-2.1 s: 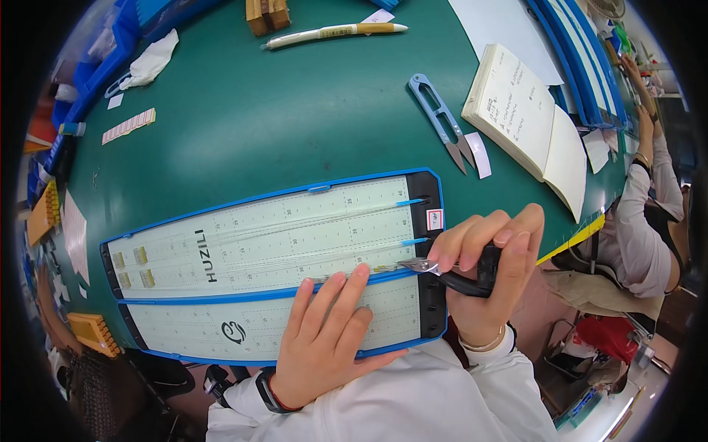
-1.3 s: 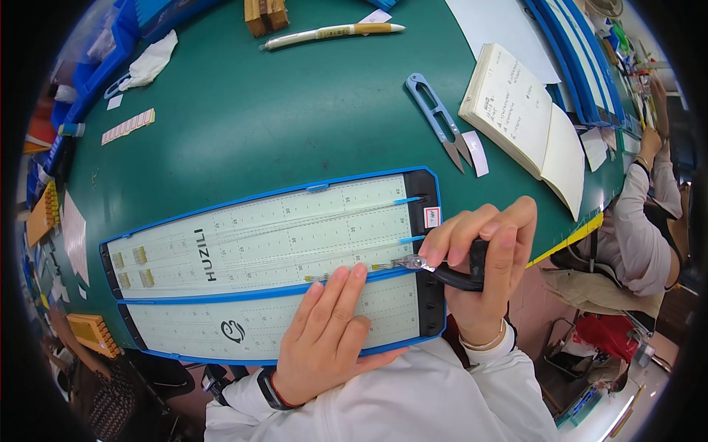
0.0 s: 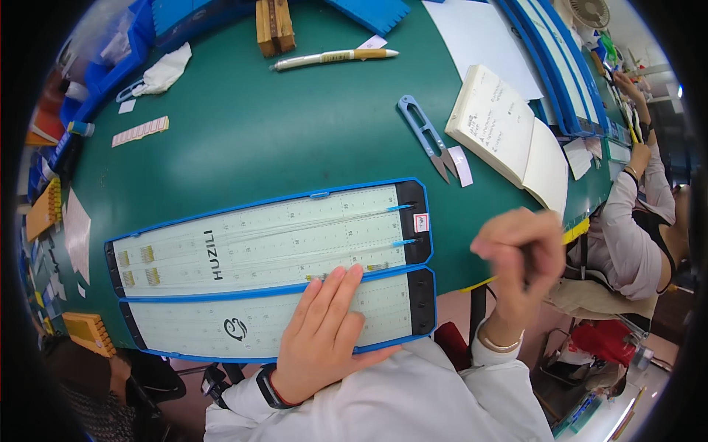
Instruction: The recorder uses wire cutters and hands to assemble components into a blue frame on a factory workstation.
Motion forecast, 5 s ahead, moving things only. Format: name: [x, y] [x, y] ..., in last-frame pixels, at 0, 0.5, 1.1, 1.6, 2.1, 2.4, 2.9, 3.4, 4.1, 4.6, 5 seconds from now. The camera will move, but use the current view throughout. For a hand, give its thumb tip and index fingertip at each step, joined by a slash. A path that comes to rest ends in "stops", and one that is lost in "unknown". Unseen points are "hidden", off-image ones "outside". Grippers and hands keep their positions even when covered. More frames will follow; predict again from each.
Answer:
black-handled wire cutters: [457, 242] [470, 222] [470, 222] [470, 222] [470, 222] [470, 222] [470, 222] [470, 222] [470, 222] hidden hidden
thin fishing line with hooks: hidden hidden hidden hidden hidden hidden hidden hidden hidden [186, 332] [128, 290]
left hand: [394, 342]/[347, 331] [382, 326]/[350, 318] [338, 362]/[288, 320] [341, 354]/[289, 311] [339, 348]/[288, 314] [336, 345]/[287, 314] [323, 339]/[288, 314] [398, 426]/[436, 405] [173, 317]/[176, 316] [188, 339]/[184, 332] [140, 310]/[120, 294]
right hand: [486, 251]/[504, 235] [561, 251]/[569, 243] [557, 240]/[562, 241] [561, 241]/[564, 240] [575, 239]/[574, 242] [561, 242]/[564, 247] [561, 233]/[564, 234] outside [389, 93]/[361, 59] [194, 339]/[177, 329] [132, 291]/[136, 286]

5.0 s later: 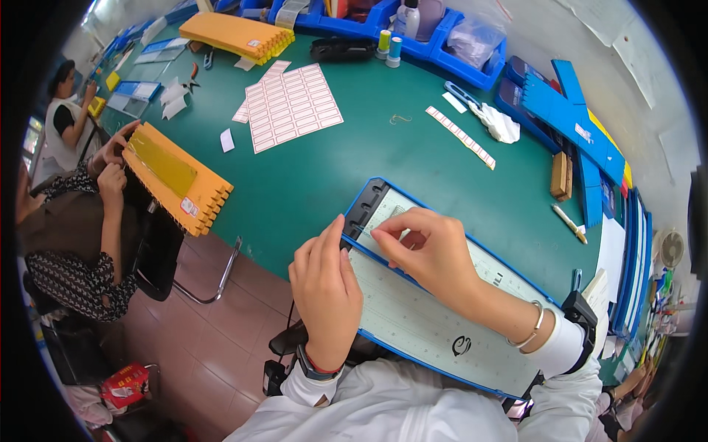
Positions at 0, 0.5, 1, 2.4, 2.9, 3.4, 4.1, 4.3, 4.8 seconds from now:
right hand: [382, 241]/[382, 239] [378, 237]/[377, 235] [377, 238]/[376, 234] [376, 237]/[377, 234] [396, 257]/[398, 249] [547, 242]/[544, 235] [507, 174]/[507, 169] [512, 197]/[511, 185] [564, 333]/[571, 318]

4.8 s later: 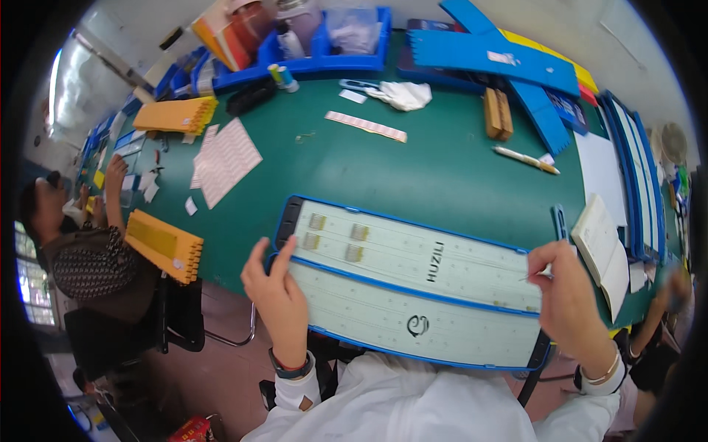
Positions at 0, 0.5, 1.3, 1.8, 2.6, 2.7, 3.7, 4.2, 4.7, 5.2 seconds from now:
black-handled wire cutters: hidden [573, 289] [578, 284] [538, 294] [541, 296] [540, 296] [540, 296] [543, 298] [543, 300] hidden
left hand: [283, 273]/[290, 241] [470, 336]/[479, 296] [469, 384]/[472, 319] [469, 379]/[471, 321] [465, 380]/[469, 323] stops
right hand: [540, 285]/[535, 267] [499, 309]/[497, 284] [586, 300]/[601, 269] [559, 287]/[554, 288] [561, 286]/[558, 291] [560, 287]/[557, 291] [560, 287]/[554, 291] [564, 289]/[556, 292] [564, 287]/[554, 293] [568, 271]/[581, 243]

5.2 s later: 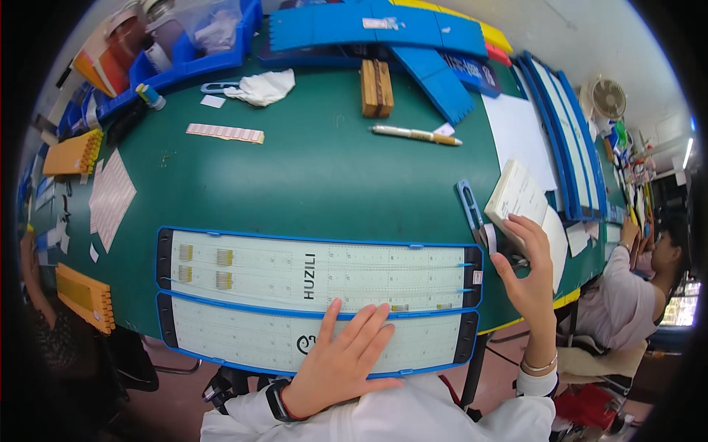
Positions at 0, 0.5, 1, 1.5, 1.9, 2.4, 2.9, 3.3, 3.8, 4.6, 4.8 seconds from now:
black-handled wire cutters: hidden hidden hidden hidden [509, 254] [509, 254] [504, 288] [467, 298] [466, 299] [471, 302] [471, 303]
thin fishing line with hooks: hidden hidden [390, 207] [415, 225] hidden hidden hidden hidden hidden hidden hidden
left hand: [401, 382]/[383, 332] [404, 375]/[388, 330] [379, 385]/[358, 337] [387, 378]/[369, 325] [402, 401]/[380, 347] [420, 386]/[404, 332] [418, 380]/[403, 326] [414, 377]/[398, 328] [414, 378]/[398, 327] [411, 379]/[393, 332] [412, 379]/[393, 333]
right hand: [498, 256]/[510, 223] [346, 221]/[330, 181] [416, 206]/[408, 196] [450, 226]/[436, 208] [438, 305]/[430, 281] [497, 272]/[514, 228] [521, 314]/[527, 253] [512, 278]/[494, 278] [510, 275]/[492, 283] [516, 274]/[499, 282] [515, 275]/[500, 283]

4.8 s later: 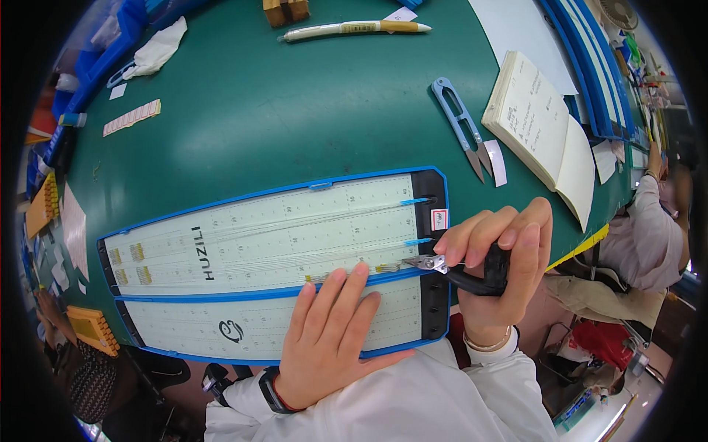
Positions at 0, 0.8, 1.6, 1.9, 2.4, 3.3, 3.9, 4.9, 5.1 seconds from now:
black-handled wire cutters: [464, 272] [458, 271] [503, 284] [503, 232] [503, 232] [503, 232] [503, 232] hidden hidden
thin fishing line with hooks: hidden hidden hidden hidden hidden hidden [673, 229] [110, 307] [120, 298]
left hand: [404, 352]/[368, 304] [409, 345]/[356, 329] [404, 346]/[356, 329] [402, 342]/[360, 322] [410, 341]/[373, 323] [372, 406]/[362, 386] [183, 367]/[210, 373] [124, 316]/[115, 298] [136, 310]/[119, 288]
right hand: [533, 230]/[510, 239] [533, 227]/[503, 237] [587, 248]/[555, 251] [452, 259]/[485, 213] [584, 259]/[592, 254] [552, 320]/[555, 326] [669, 142]/[618, 107] [163, 301]/[156, 292] [130, 291]/[144, 283]

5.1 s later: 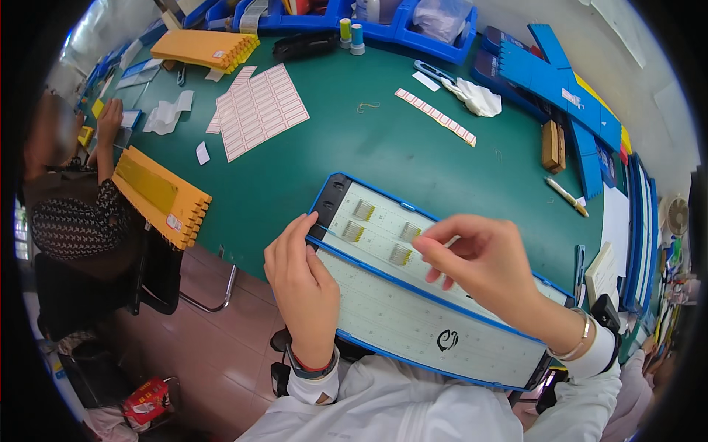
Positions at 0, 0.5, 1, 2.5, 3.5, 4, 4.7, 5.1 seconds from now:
black-handled wire cutters: [573, 328] [573, 328] [573, 328] [573, 328] [573, 328] [573, 328] [573, 328] [591, 328]
right hand: [422, 248]/[421, 250] [343, 232]/[346, 229] [344, 238]/[352, 233] [385, 259]/[394, 255] [575, 265]/[576, 246] [527, 327]/[533, 305] [560, 342]/[581, 309] [573, 337]/[600, 309]

